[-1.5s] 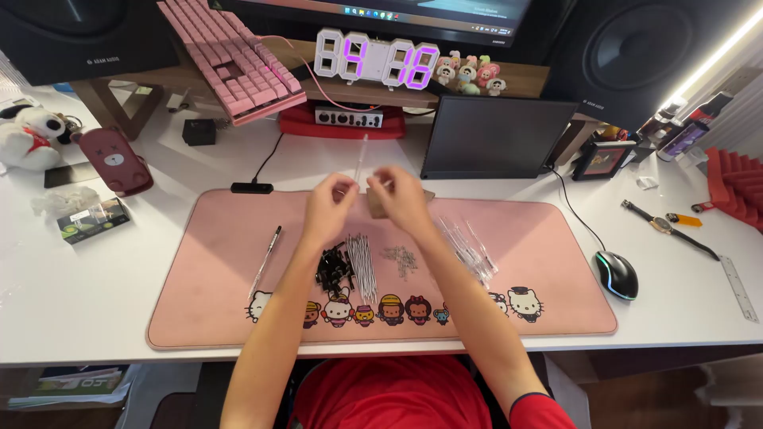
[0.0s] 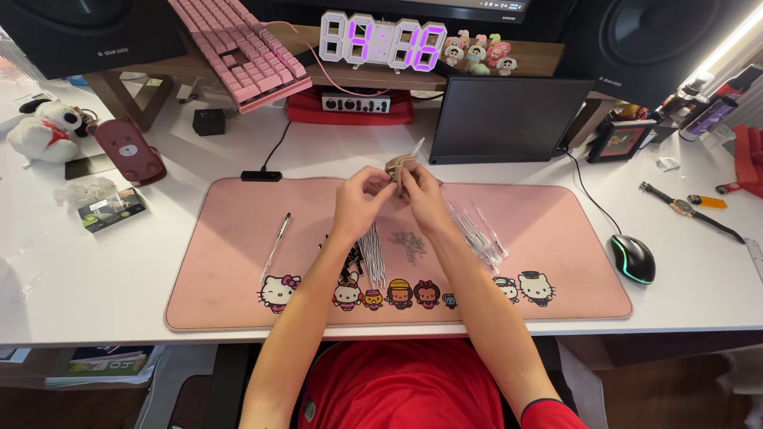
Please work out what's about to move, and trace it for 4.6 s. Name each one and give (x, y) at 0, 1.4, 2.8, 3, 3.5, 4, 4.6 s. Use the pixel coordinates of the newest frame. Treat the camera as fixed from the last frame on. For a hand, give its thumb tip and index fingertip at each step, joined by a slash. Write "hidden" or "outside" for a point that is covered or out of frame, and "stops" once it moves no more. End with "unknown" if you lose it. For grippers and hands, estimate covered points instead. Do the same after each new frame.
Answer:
clear plastic pen barrel: (403, 163) (405, 168) (397, 170) (393, 167) (388, 166) (387, 170) (359, 168)
left hand: (395, 185)/(390, 177) (387, 181)/(384, 183) (379, 181)/(379, 176) (375, 175)/(377, 171) (365, 167)/(368, 162) (377, 171)/(375, 181) (345, 153)/(354, 157)
right hand: (402, 170)/(394, 173) (415, 162)/(409, 161) (427, 156)/(421, 161) (426, 154)/(422, 158) (424, 155)/(424, 163) (421, 157)/(422, 165) (405, 164)/(406, 169)

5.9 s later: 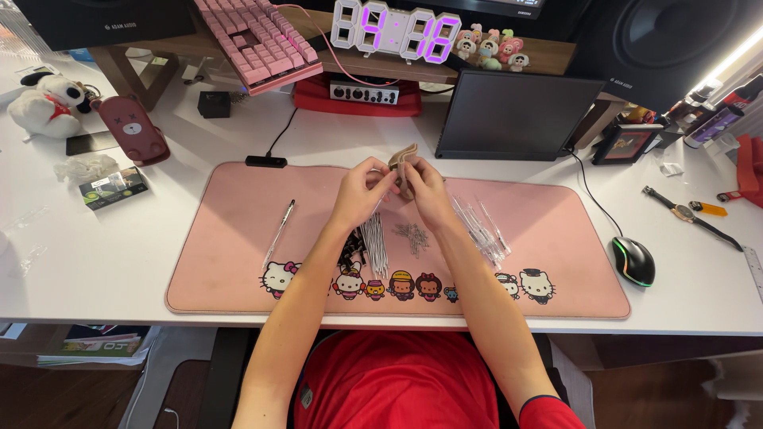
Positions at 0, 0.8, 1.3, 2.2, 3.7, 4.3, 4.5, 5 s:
clear plastic pen barrel: (387, 181) (389, 184) (387, 182) (389, 182) (388, 180) (381, 175) (376, 154) (359, 145)
left hand: (398, 174)/(393, 177) (394, 182)/(398, 181) (392, 180)/(392, 177) (395, 181)/(398, 186) (393, 179)/(395, 181) (391, 173)/(394, 175) (376, 160)/(375, 156) (361, 149)/(356, 141)
right hand: (406, 166)/(398, 170) (414, 156)/(409, 156) (421, 156)/(418, 158) (421, 156)/(417, 160) (423, 154)/(422, 161) (420, 156)/(420, 161) (429, 155)/(431, 153) (391, 190)/(387, 178)

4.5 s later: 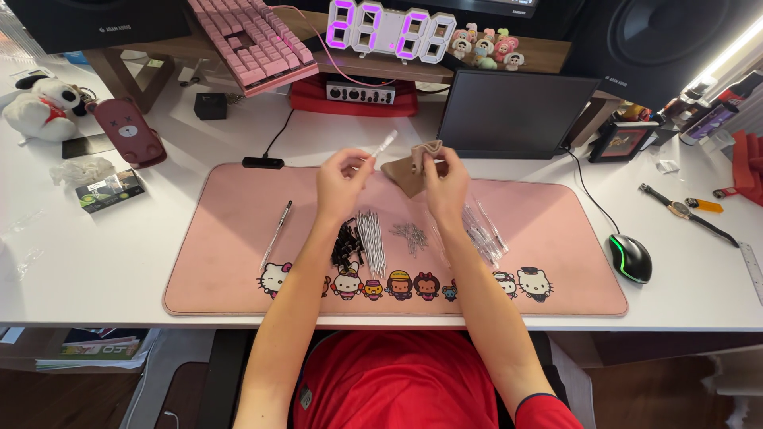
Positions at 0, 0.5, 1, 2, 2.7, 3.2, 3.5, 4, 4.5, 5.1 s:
clear plastic pen barrel: (373, 155) (355, 146) (350, 146) (339, 143) (343, 146) (347, 148) (347, 149) (357, 157) (370, 160) (378, 154)
brown patterned cloth: (410, 168) (400, 176) stops
left hand: (372, 161)/(372, 157) (357, 150)/(352, 142) (345, 141)/(348, 140) (331, 136)/(337, 141) (336, 137)/(343, 144) (340, 140)/(346, 145) (339, 138)/(347, 145) (352, 145)/(361, 147) (346, 147)/(345, 146) (350, 147)/(351, 145)
right hand: (426, 156)/(427, 153) (388, 191)/(384, 178) (403, 169)/(404, 163) (433, 231)/(434, 229) (422, 234)/(430, 232) (426, 232)/(432, 231) (425, 227)/(430, 227) (420, 168)/(416, 159) (427, 159)/(429, 157) (422, 164)/(425, 160)

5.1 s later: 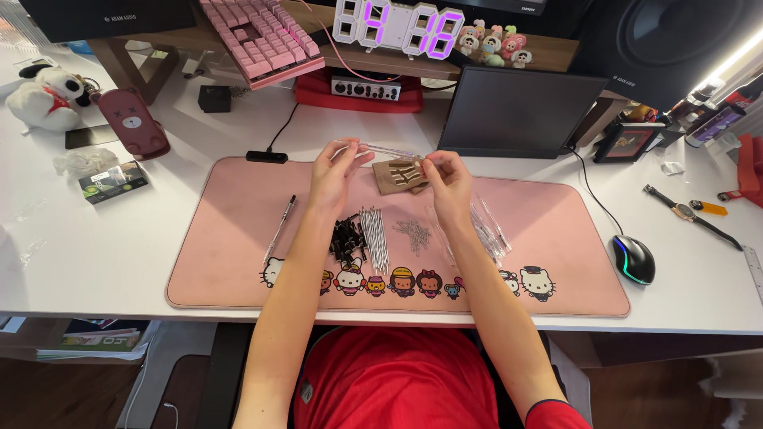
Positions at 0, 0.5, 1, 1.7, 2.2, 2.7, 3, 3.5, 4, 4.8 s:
clear plastic pen barrel: (381, 150) (397, 158) (406, 166) (405, 167) (413, 172) (422, 168) (426, 165) (412, 166) (415, 170) (406, 173)
left hand: (354, 143)/(355, 141) (379, 157)/(377, 153) (393, 175)/(391, 169) (395, 177)/(392, 172) (401, 186)/(403, 188) (388, 161)/(401, 183) (386, 159)/(397, 176) (393, 178)/(396, 174) (395, 176)/(403, 190) (396, 182)/(399, 178)
right hand: (426, 161)/(429, 157) (437, 158)/(438, 155) (448, 153)/(443, 152) (442, 157)/(441, 147) (439, 156)/(443, 143) (455, 151)/(454, 144) (459, 150)/(459, 143) (442, 155)/(435, 143) (436, 156)/(433, 141) (432, 159)/(429, 143)

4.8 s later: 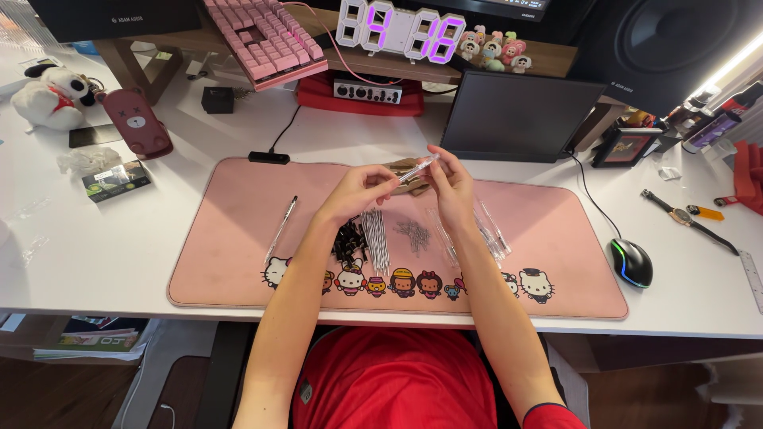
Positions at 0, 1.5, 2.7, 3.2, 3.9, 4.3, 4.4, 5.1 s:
clear plastic pen barrel: (408, 175) (303, 129) (345, 187) (345, 186) (346, 184) (346, 184) (345, 184) (327, 197)
left hand: (399, 183)/(401, 179) (296, 147)/(297, 145) (332, 196)/(328, 189) (330, 186)/(325, 184) (331, 186)/(325, 186) (330, 186)/(324, 186) (330, 186)/(324, 186) (406, 197)/(400, 202)
right hand: (434, 161)/(431, 145) (267, 218)/(261, 210) (400, 191)/(402, 191) (380, 215)/(390, 219) (375, 215)/(388, 214) (376, 216)/(389, 213) (375, 216)/(389, 213) (407, 162)/(408, 168)

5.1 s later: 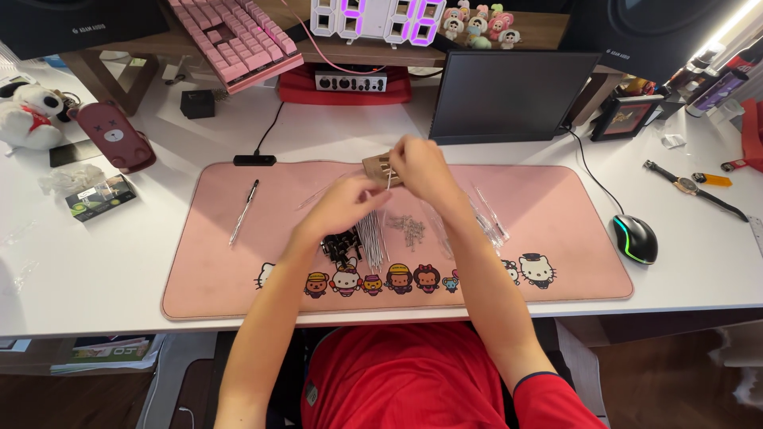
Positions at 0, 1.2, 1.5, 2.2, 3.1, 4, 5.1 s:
brown patterned cloth: (386, 169) (399, 168) (388, 158) stops
thin white ink refill: (389, 180) (363, 134) (362, 135) (383, 164) (386, 164) (387, 175) (375, 176)
left hand: (394, 192)/(389, 197) (362, 153)/(368, 154) (368, 156)/(363, 157) (384, 172)/(381, 177) (384, 172)/(380, 175) (387, 182)/(397, 173) (383, 160)/(385, 171)
right hand: (394, 155)/(396, 161) (383, 183)/(387, 179) (394, 154)/(396, 152) (390, 156)/(384, 155) (403, 145)/(398, 149) (406, 146)/(400, 151) (397, 149)/(392, 149)

